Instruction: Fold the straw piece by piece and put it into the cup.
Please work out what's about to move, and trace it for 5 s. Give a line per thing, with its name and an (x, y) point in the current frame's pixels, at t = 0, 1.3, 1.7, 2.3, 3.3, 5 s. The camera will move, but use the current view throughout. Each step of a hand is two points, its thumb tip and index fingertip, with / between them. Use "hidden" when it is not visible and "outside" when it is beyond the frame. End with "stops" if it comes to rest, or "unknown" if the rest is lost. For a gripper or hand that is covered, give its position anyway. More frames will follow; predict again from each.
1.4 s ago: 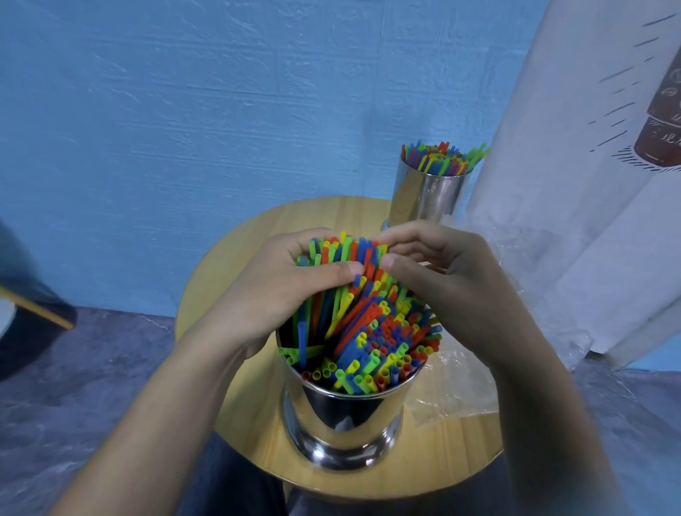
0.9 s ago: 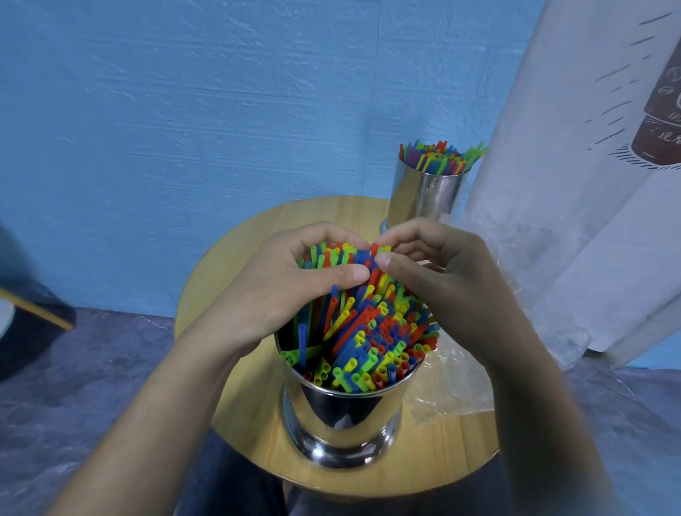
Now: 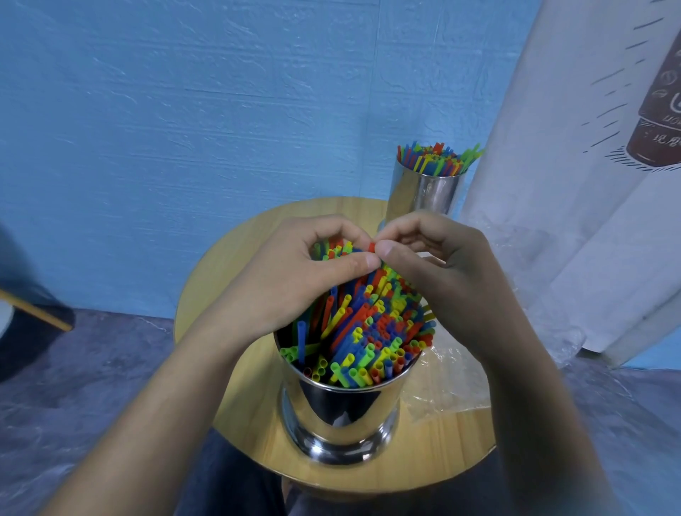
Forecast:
red plastic straw: (370, 255) (395, 199) (421, 211) (462, 230) hidden hidden
red plastic straw: hidden hidden hidden hidden (351, 243) (469, 217)
left hand: (378, 254)/(375, 256) (309, 204)/(304, 211) (365, 282)/(376, 232) (373, 265)/(365, 255) (351, 189)/(355, 175) (350, 249)/(365, 236)
right hand: (378, 243)/(372, 248) (475, 196)/(458, 189) unknown

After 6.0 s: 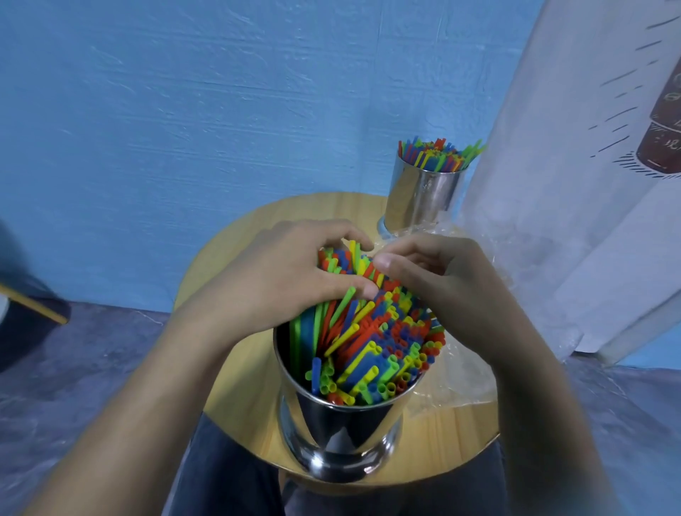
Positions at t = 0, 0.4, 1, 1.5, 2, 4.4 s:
green plastic straw: hidden hidden hidden hidden (369, 251) (493, 216)
left hand: (384, 284)/(375, 246) (365, 272)/(367, 261) (372, 261)/(365, 262) (368, 262)/(364, 263) (372, 233)/(366, 237) (367, 250)/(373, 256)
right hand: (383, 255)/(376, 269) (389, 256)/(375, 263) (391, 254)/(375, 258) (389, 255)/(375, 261) (388, 255)/(377, 262) (547, 189)/(523, 200)

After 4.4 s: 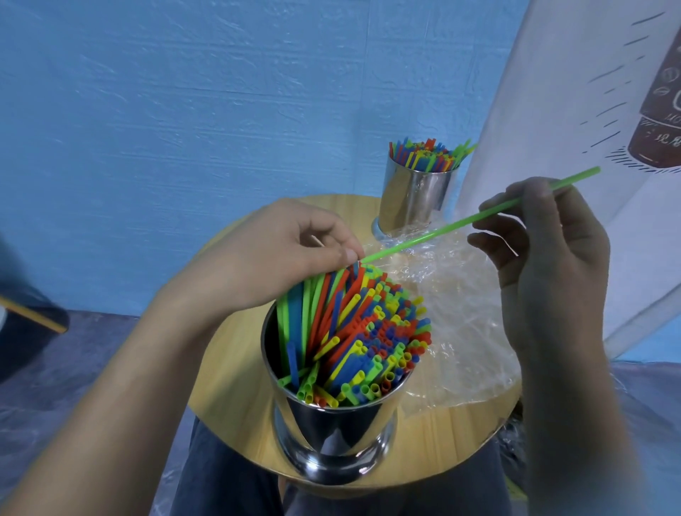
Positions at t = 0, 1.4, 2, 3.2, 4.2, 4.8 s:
blue plastic straw: hidden (291, 202) (264, 184) (418, 191) hidden hidden
left hand: (355, 252)/(361, 258) (243, 114)/(240, 119) (178, 103)/(177, 104) (301, 226)/(300, 244) (352, 301)/(338, 244) (347, 287)/(335, 272)
right hand: (531, 188)/(508, 199) (361, 255)/(349, 253) (348, 260)/(335, 245) (473, 178)/(466, 182) (367, 244)/(361, 237) (372, 259)/(356, 252)

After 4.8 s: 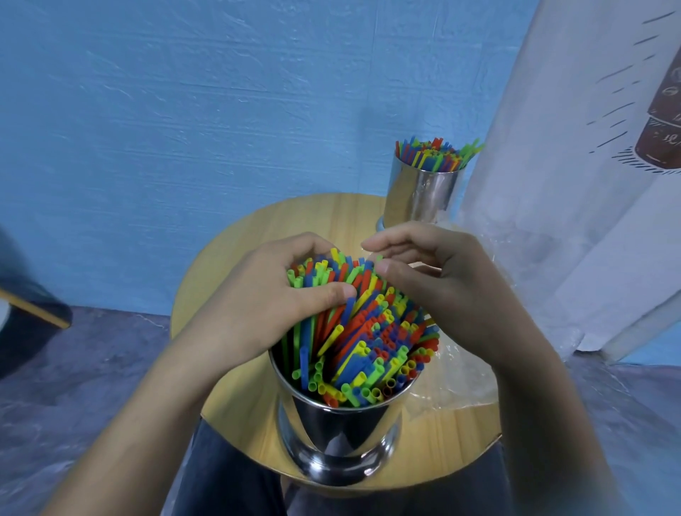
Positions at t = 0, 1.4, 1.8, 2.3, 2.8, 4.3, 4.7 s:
green plastic straw: hidden hidden hidden hidden hidden (372, 261) (374, 244)
left hand: (355, 288)/(342, 273) (375, 261)/(363, 268) (370, 299)/(363, 250) (366, 282)/(361, 261) (368, 286)/(362, 262) (374, 242)/(372, 246) (375, 226)/(381, 195)
right hand: (380, 260)/(364, 253) (382, 255)/(374, 240) (391, 258)/(385, 256) (393, 256)/(377, 255) (385, 263)/(369, 261) (383, 257)/(377, 267) (378, 258)/(372, 271)

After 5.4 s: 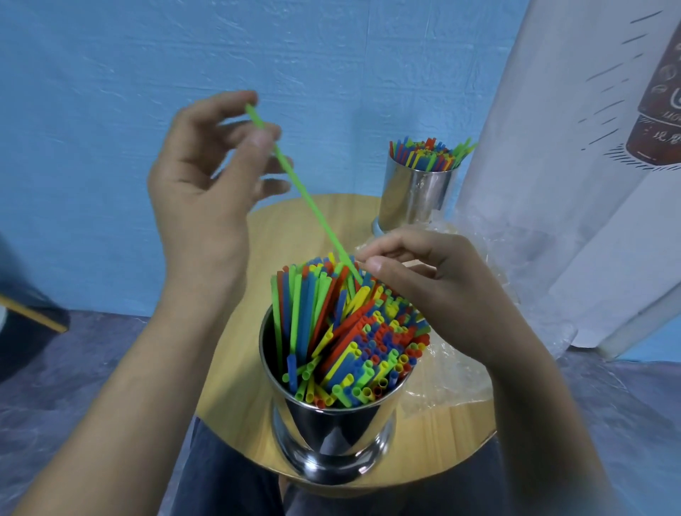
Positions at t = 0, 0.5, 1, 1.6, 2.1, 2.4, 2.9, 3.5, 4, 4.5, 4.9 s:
green plastic straw: (305, 195) (368, 208) (440, 225) (426, 231) (378, 249) hidden hidden hidden hidden hidden hidden
bunch of colorful straws: (348, 333) (348, 333) (353, 333) (354, 331) (354, 333) (352, 334) (362, 324) (358, 327) stops
left hand: (268, 138)/(256, 108) (273, 205)/(266, 203) (340, 297)/(345, 221) (335, 311)/(354, 247) (354, 300)/(363, 247) (362, 288)/(361, 243) (340, 271)/(331, 235) (358, 276)/(354, 262) (340, 281)/(354, 258) (345, 279)/(353, 259) (349, 272)/(352, 257)
right hand: (373, 259)/(359, 268) (430, 221)/(419, 205) (513, 184)/(486, 199) (484, 177)/(460, 190) (389, 221)/(400, 198) (351, 258)/(330, 257) (397, 249)/(370, 279) (385, 262)/(360, 274) (388, 265)/(370, 261) (391, 264)/(371, 255) (394, 261)/(375, 257)

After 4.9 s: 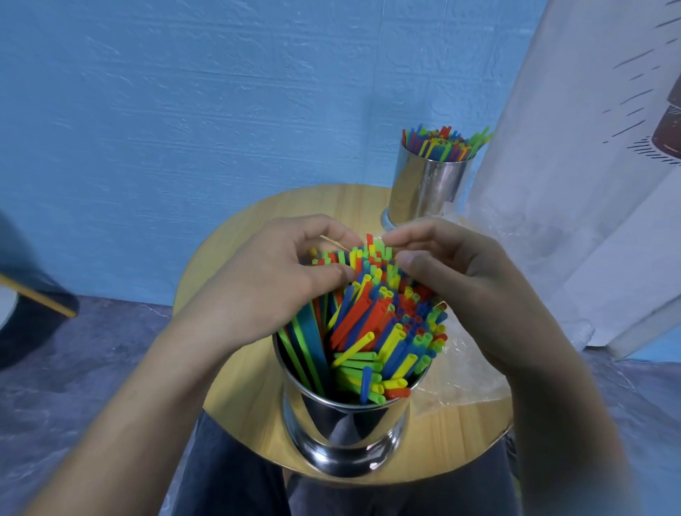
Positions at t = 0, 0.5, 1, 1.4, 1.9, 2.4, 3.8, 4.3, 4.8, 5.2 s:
red plastic straw: hidden hidden hidden hidden hidden (317, 187) (462, 213) hidden hidden hidden
left hand: (360, 265)/(363, 249) (362, 293)/(361, 237) (367, 284)/(352, 255) (365, 268)/(360, 264) (346, 245)/(350, 257) (270, 104)/(276, 99) (363, 301)/(364, 242) unknown
right hand: (407, 255)/(388, 251) (392, 321)/(382, 247) (399, 288)/(372, 238) (404, 271)/(383, 241) (412, 260)/(381, 246) (402, 252)/(380, 247) (567, 163)/(558, 160) unknown

